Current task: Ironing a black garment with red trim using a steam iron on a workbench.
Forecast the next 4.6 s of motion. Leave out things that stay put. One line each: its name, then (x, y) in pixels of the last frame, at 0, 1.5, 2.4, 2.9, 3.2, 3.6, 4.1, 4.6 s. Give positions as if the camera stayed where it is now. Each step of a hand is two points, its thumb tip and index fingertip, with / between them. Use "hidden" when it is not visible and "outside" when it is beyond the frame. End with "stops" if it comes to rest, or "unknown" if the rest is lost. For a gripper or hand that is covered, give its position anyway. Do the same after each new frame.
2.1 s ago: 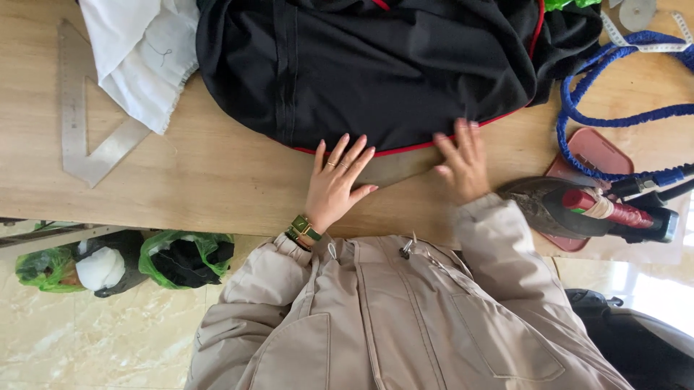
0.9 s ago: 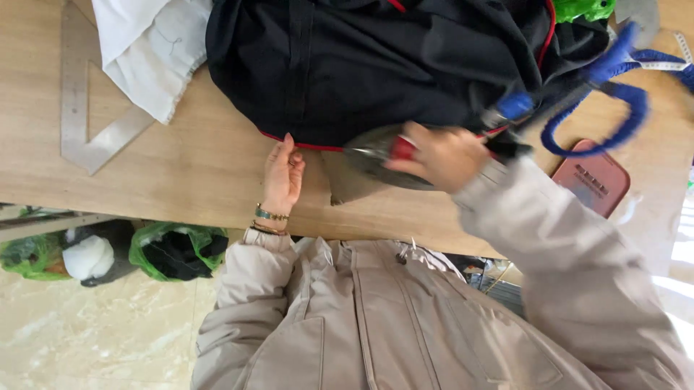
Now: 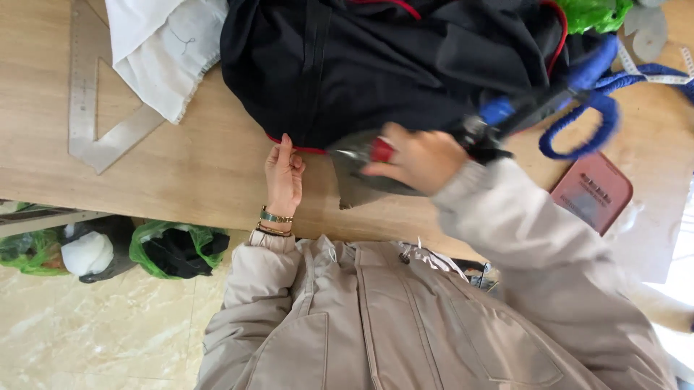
steam iron with red handle: (403, 163) (491, 161) (510, 207) (418, 164) (404, 147) (393, 141) (465, 176) (564, 227)
left hand: (288, 139)/(289, 153) (285, 137)/(289, 151) (296, 134)/(293, 136) (293, 124)/(293, 138) (289, 122)/(291, 135) (284, 120)/(292, 133) (283, 120)/(291, 134) (290, 124)/(290, 143)
right hand: (371, 177)/(392, 143) (467, 149)/(493, 133) (480, 203)/(509, 183) (370, 161)/(402, 133) (366, 152)/(398, 126) (354, 152)/(388, 126) (413, 168)/(445, 148) (548, 198)/(550, 197)

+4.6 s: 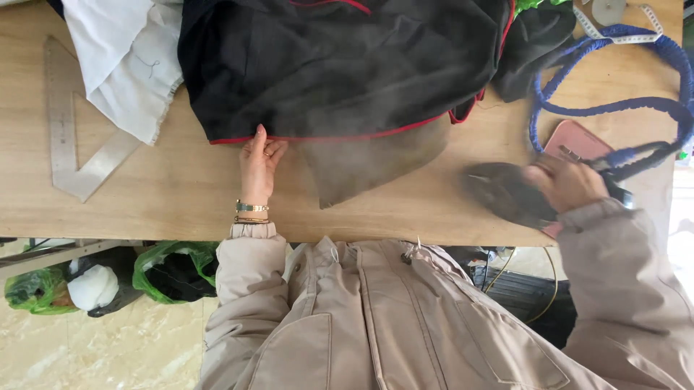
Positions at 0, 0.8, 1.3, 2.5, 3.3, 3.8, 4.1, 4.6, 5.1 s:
steam iron with red handle: (537, 193) (579, 195) (579, 195) (579, 195) (579, 195) (579, 195) (579, 195) (560, 186) (361, 127)
black garment with red piped hem: (345, 65) (354, 71) (355, 84) (355, 40) (346, 81) (348, 86) (344, 85) stops
left hand: (261, 128)/(263, 147) (362, 165)/(375, 168) (195, 127)/(211, 105) (196, 59)/(156, 55) (355, 169)/(347, 138) (364, 199)/(361, 163) (392, 162)/(396, 125) (322, 163)/(311, 134) (296, 175)/(288, 165)
right hand: (525, 170)/(529, 169) (415, 160)/(367, 175) (530, 126)/(490, 114) (540, 32)/(507, 26) (411, 146)/(413, 113) (425, 144)/(431, 112) (415, 156)/(424, 120) (550, 194)/(572, 172) (381, 155)/(410, 137)

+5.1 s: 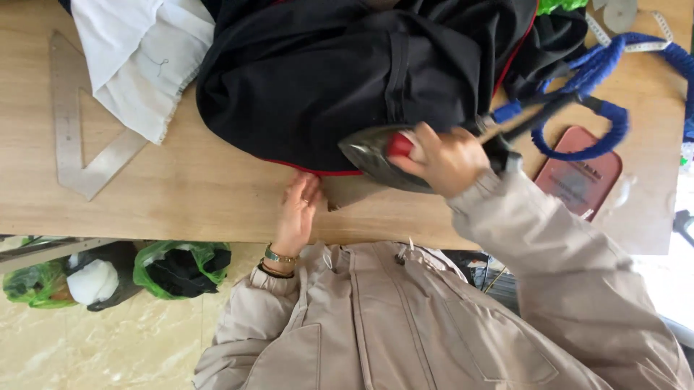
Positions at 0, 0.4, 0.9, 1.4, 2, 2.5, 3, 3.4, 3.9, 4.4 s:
steam iron with red handle: (418, 155) (396, 132) (409, 130) (388, 186) (397, 158) (406, 161) (418, 141) (440, 137) (518, 180) (596, 205)
left hand: (306, 176)/(297, 166) (295, 166)/(293, 168) (293, 167)/(290, 168) (289, 167)/(290, 174) (286, 165)/(287, 177) (284, 165)/(287, 175) (286, 165)/(288, 173) (286, 165)/(285, 168) (286, 167)/(291, 167) (273, 164)/(296, 155)
right hand: (393, 159)/(423, 141) (390, 118)/(422, 103) (396, 110)/(426, 86) (388, 191)/(416, 168) (408, 177)/(436, 158) (401, 169)/(431, 147) (418, 138)/(458, 125) (410, 116)/(444, 95) (476, 156)/(501, 139) (575, 185)/(591, 182)

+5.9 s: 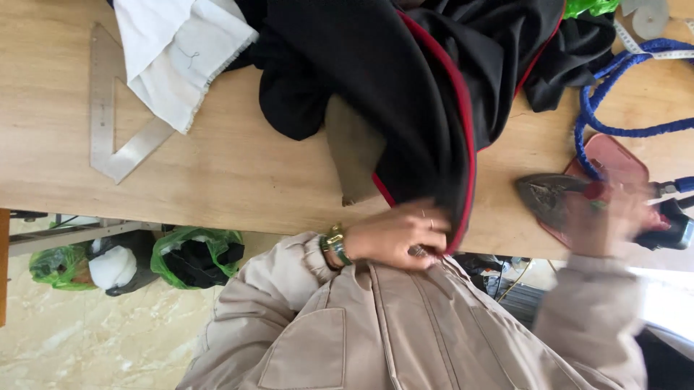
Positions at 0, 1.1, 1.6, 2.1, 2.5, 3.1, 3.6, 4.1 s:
black garment with red piped hem: (407, 92) (407, 86) (391, 97) (366, 101) (375, 101) (372, 113) (372, 66) (371, 19)
left hand: (433, 249)/(435, 246) (378, 169)/(372, 154) (372, 219)/(391, 207) (237, 248)/(242, 222) (191, 208)/(192, 193) (225, 241)/(218, 246) (214, 127)/(212, 120) (190, 40)/(186, 38)
right hand: (569, 189)/(614, 170) (373, 213)/(366, 207) (407, 114)/(391, 109) (502, 119)/(487, 107) (525, 166)/(520, 143) (495, 148)/(485, 123) (487, 39)/(488, 32) outside

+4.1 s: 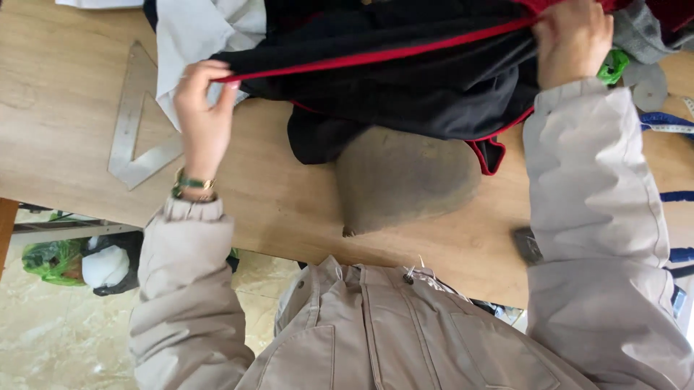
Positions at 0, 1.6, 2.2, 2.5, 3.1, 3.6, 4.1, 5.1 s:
black garment with red piped hem: (396, 76) (376, 109) (188, 109) (106, 106) (128, 103) stops
black top with red neckline and triangle: hidden hidden (333, 13) (333, 13) (333, 13) (379, 6) (367, 106) (254, 103)
left hand: (228, 76)/(225, 75) (340, 189)/(315, 149) (140, 131)/(79, 101) (59, 36)/(40, 24) (309, 16)/outside (354, 41)/(363, 21) (361, 205)/(348, 171) (53, 27)/outside
right hand: (538, 21)/(543, 21) (447, 150)/(501, 115) (346, 208)/(337, 181) (409, 185)/(419, 153) (405, 175)/(424, 139) (410, 174)/(427, 139) (424, 166)/(435, 139) (443, 147)/(435, 128)

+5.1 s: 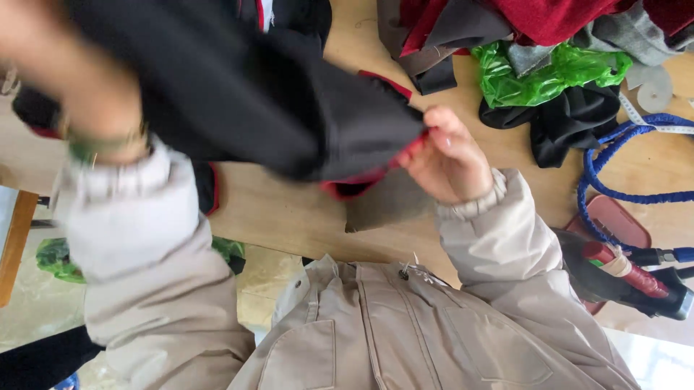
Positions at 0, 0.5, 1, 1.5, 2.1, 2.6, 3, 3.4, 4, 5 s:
steam iron with red handle: (618, 275) (618, 275) (618, 275) (618, 275) (618, 275) (618, 275) (618, 275) (618, 275) (618, 275) (607, 260)
black top with red neckline and triangle: (255, 97) (333, 125) (335, 126) (329, 148) (256, 207) (426, 213) (383, 203) (385, 203) (390, 217) (408, 216)
left hand: (68, 26)/(52, 1) (328, 97)/(327, 98) (333, 97)/(330, 77) (297, 72)/(302, 62) (31, 212)/(44, 223) (269, 102)/(259, 108) (380, 220)/(378, 187) (380, 233)/(381, 229) (400, 215)/(408, 187) (481, 146)/(473, 137)
right hand: (436, 138)/(428, 118) (428, 91)/(424, 66) (405, 178)/(400, 157) (390, 252)/(391, 242) (479, 227)/(509, 229) (634, 111)/(665, 84) (486, 160)/(496, 152) (485, 185)/(500, 173) (449, 208)/(463, 178) (604, 255)/(638, 238)

